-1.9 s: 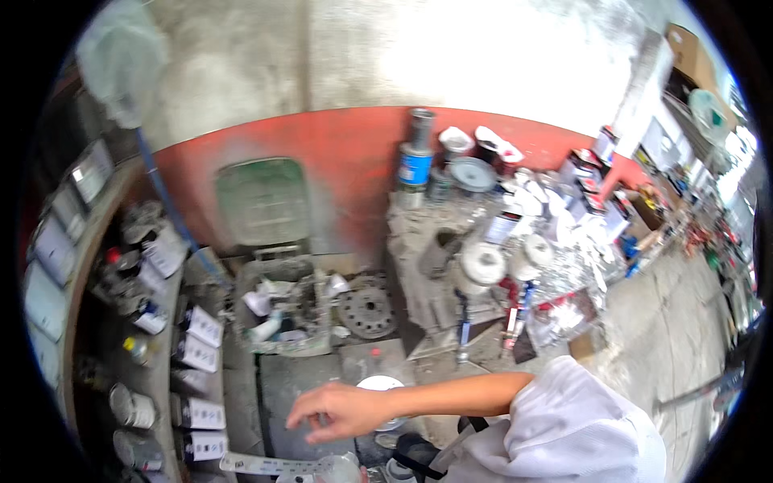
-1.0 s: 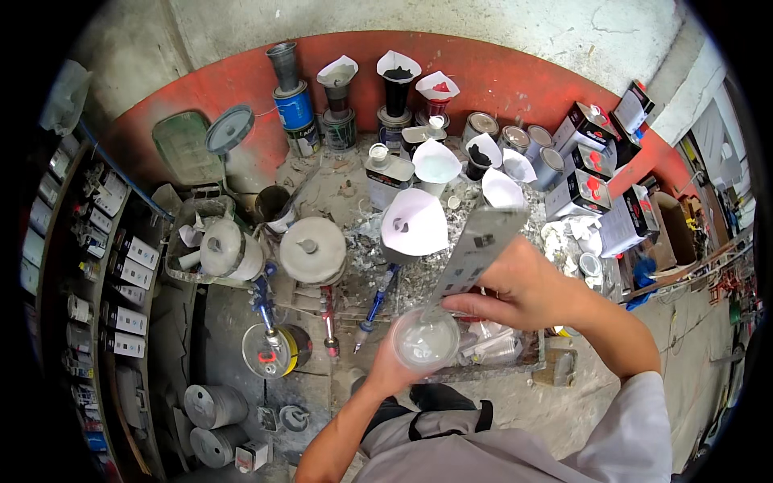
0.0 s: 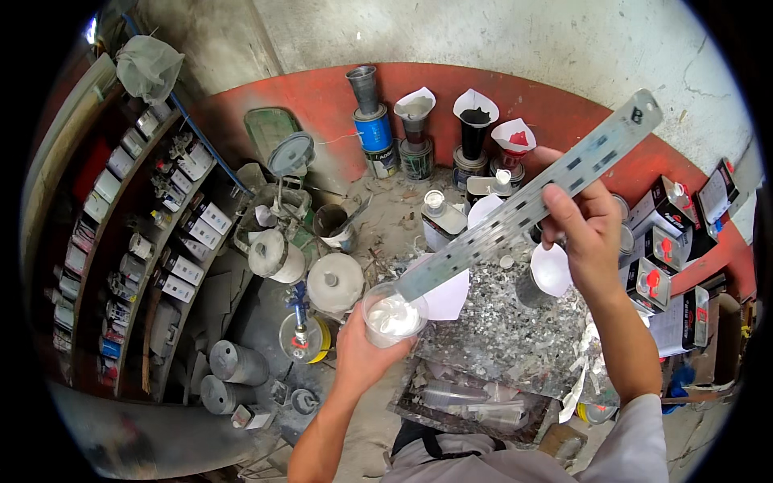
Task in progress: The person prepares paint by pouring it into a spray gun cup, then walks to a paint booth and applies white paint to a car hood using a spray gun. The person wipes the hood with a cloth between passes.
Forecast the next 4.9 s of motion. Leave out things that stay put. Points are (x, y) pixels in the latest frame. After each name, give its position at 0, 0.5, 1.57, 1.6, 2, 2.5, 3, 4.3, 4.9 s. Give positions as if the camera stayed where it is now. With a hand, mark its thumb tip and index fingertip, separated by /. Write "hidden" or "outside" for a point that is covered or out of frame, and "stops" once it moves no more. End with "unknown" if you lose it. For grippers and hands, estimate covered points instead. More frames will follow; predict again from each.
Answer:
clear plastic mixing cup: (393, 315) (399, 307) (397, 299) (397, 300) (396, 296) (397, 295) (398, 291) (401, 287) (413, 274)
metal mixing ruler: (531, 199) (537, 211) (539, 207) (539, 207) (544, 206) (547, 207) (550, 207) (554, 207) (558, 210)
left hand: (411, 340)/(383, 302) (409, 330)/(381, 294) (400, 327)/(372, 287) (399, 327)/(372, 287) (397, 325)/(370, 283) (395, 324)/(371, 279) (393, 321)/(370, 278) (389, 321)/(372, 270) (388, 304)/(395, 252)
right hand: (550, 190)/(538, 159) (514, 233)/(506, 207) (516, 227)/(507, 204) (516, 227)/(507, 204) (521, 225)/(513, 199) (525, 225)/(517, 198) (528, 224)/(521, 199) (534, 223)/(527, 198) (538, 225)/(531, 200)

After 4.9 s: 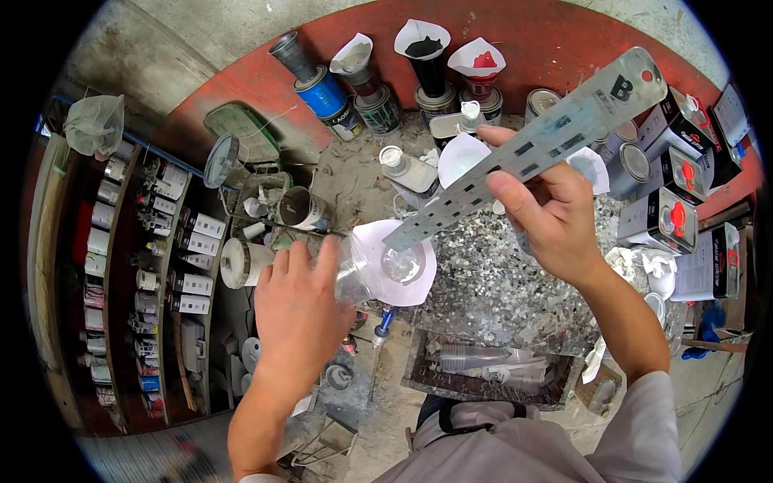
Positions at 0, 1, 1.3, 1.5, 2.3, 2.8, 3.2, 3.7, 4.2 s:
clear plastic mixing cup: (350, 270) (524, 283) (528, 272) (528, 271) (526, 264) stops
metal mixing ruler: (528, 152) (587, 238) (559, 220) (553, 223) (564, 220) stops
left hand: (340, 304)/(329, 246) (530, 308)/(514, 268) (534, 292)/(515, 255) (532, 292)/(514, 255) (486, 340)/(462, 298) (437, 373)/(417, 333) (435, 370)/(412, 330) (454, 370)/(432, 334) (461, 352)/(434, 320)
right hand: (496, 182)/(481, 145) (580, 254)/(576, 239) (558, 237)/(561, 233) (560, 229)/(564, 228) (500, 289)/(500, 276) (417, 303)/(424, 297) (422, 308)/(428, 303) (435, 305)/(438, 300) (448, 289)/(450, 286)

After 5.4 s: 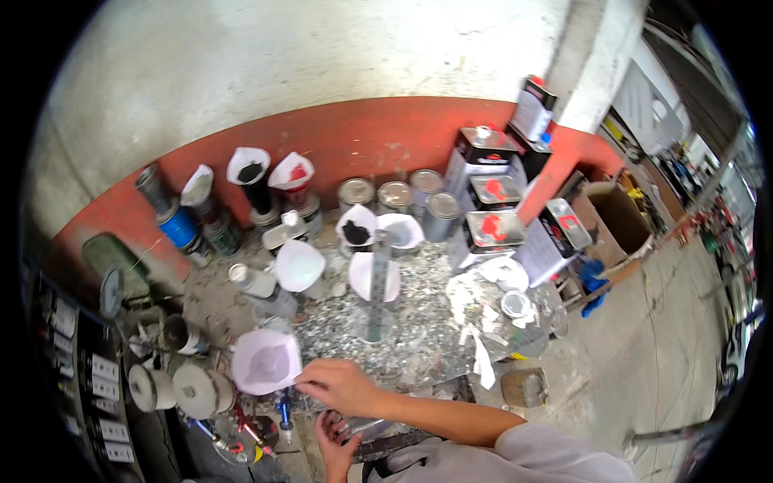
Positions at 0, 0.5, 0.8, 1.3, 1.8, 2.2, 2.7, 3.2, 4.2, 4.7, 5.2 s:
white paper paint strainer: (266, 361) (267, 364) (311, 333) (376, 328) stops
blue spray gun with gray cup: (283, 401) (283, 401) (283, 401) (283, 401) (283, 401) (283, 401) (283, 401) (283, 401) (283, 401) (285, 374) (290, 372)
round gray spray cup lid: (111, 293) (111, 293) (111, 293) (111, 293) (98, 301) (101, 272) (335, 413) (326, 401) (273, 354) (283, 347) (271, 354)
left hand: (363, 435)/(326, 412) (365, 435)/(329, 414) (374, 438)/(337, 417) (335, 450)/(305, 427) (93, 303)/(78, 294) (106, 268)/(89, 261) (361, 446)/(303, 382) (357, 453)/(284, 401) (314, 411)/(277, 393) (312, 394)/(290, 380) (305, 384)/(296, 381)
right hand: (304, 387)/(303, 379) (307, 388)/(305, 382) (348, 363)/(345, 357) (411, 351)/(411, 320) (444, 377)/(429, 366) (436, 393)/(433, 378) (353, 413)/(323, 380) (336, 405)/(321, 377) (305, 364)/(241, 351) (294, 370)/(257, 330) (292, 378)/(251, 340)

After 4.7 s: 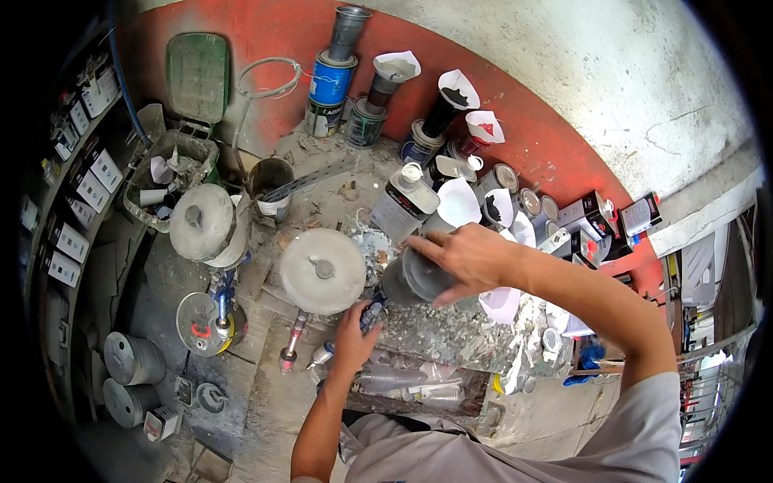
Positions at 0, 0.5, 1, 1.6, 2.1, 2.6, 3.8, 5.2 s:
blue spray gun with gray cup: (389, 296) (386, 296) (404, 296) (358, 363) (372, 415) (419, 440) outside hidden
round gray spray cup lid: (429, 270) (415, 272) (435, 272) (324, 335) (315, 402) (359, 426) outside hidden
crumpled white rag: (538, 309) (538, 309) (538, 309) (537, 309) (550, 314) (525, 428) hidden hidden
left hand: (384, 327)/(366, 302) (375, 313)/(362, 305) (359, 306)/(351, 298) (338, 380)/(328, 382) (366, 421)/(362, 422) (412, 437)/(401, 433) outside unknown
right hand: (444, 300)/(419, 240) (424, 306)/(402, 246) (397, 299)/(430, 241) (523, 316)/(531, 302) (549, 314)/(540, 309) (496, 428)/(477, 389) (519, 291)/(519, 278) unknown

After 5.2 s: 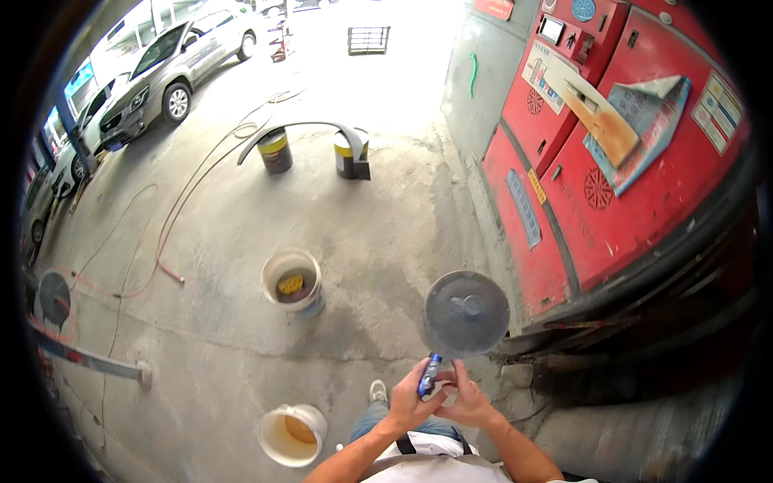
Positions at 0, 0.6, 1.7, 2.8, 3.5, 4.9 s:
blue spray gun with gray cup: (444, 344) (477, 124) (429, 34) (439, 17) (460, 20) (507, 28)
round gray spray cup lid: (466, 313) (503, 115) (442, 30) (447, 13) (466, 18) (512, 26)
left hand: (448, 391)/(430, 361) (448, 134)/(452, 126) (362, 88)/(360, 94) (383, 52)/(382, 54) (424, 23)/(424, 24) (473, 34)/(471, 35)
right hand: (430, 408)/(446, 361) (464, 134)/(466, 136) (423, 37)/(424, 37) (433, 18)/(433, 19) (453, 21)/(454, 21) (503, 27)/(503, 27)

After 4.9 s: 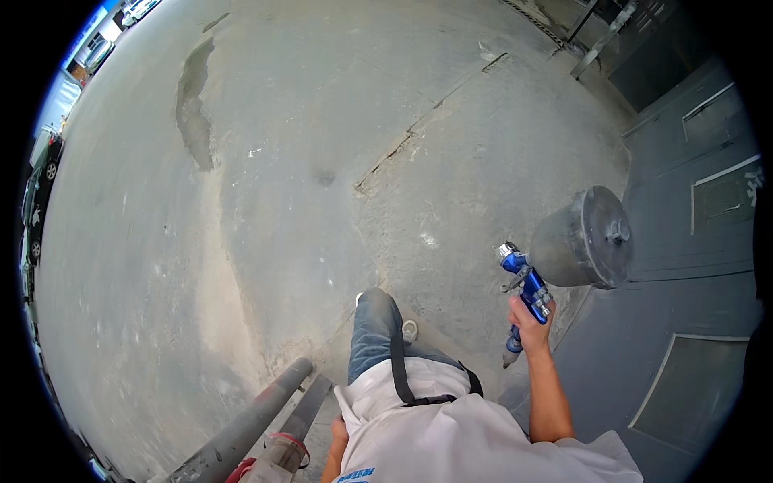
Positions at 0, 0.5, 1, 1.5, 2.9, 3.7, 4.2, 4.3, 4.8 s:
blue spray gun with gray cup: (547, 262) (508, 46) (463, 1) outside outside outside outside outside outside
round gray spray cup lid: (606, 237) (560, 32) outside outside outside outside outside outside outside
left hand: (354, 415)/(350, 414) (264, 162)/(265, 165) (304, 48)/(303, 50) outside outside outside outside outside outside
right hand: (513, 298)/(519, 302) (477, 56)/(482, 62) (456, 4)/(461, 5) outside outside outside outside outside outside

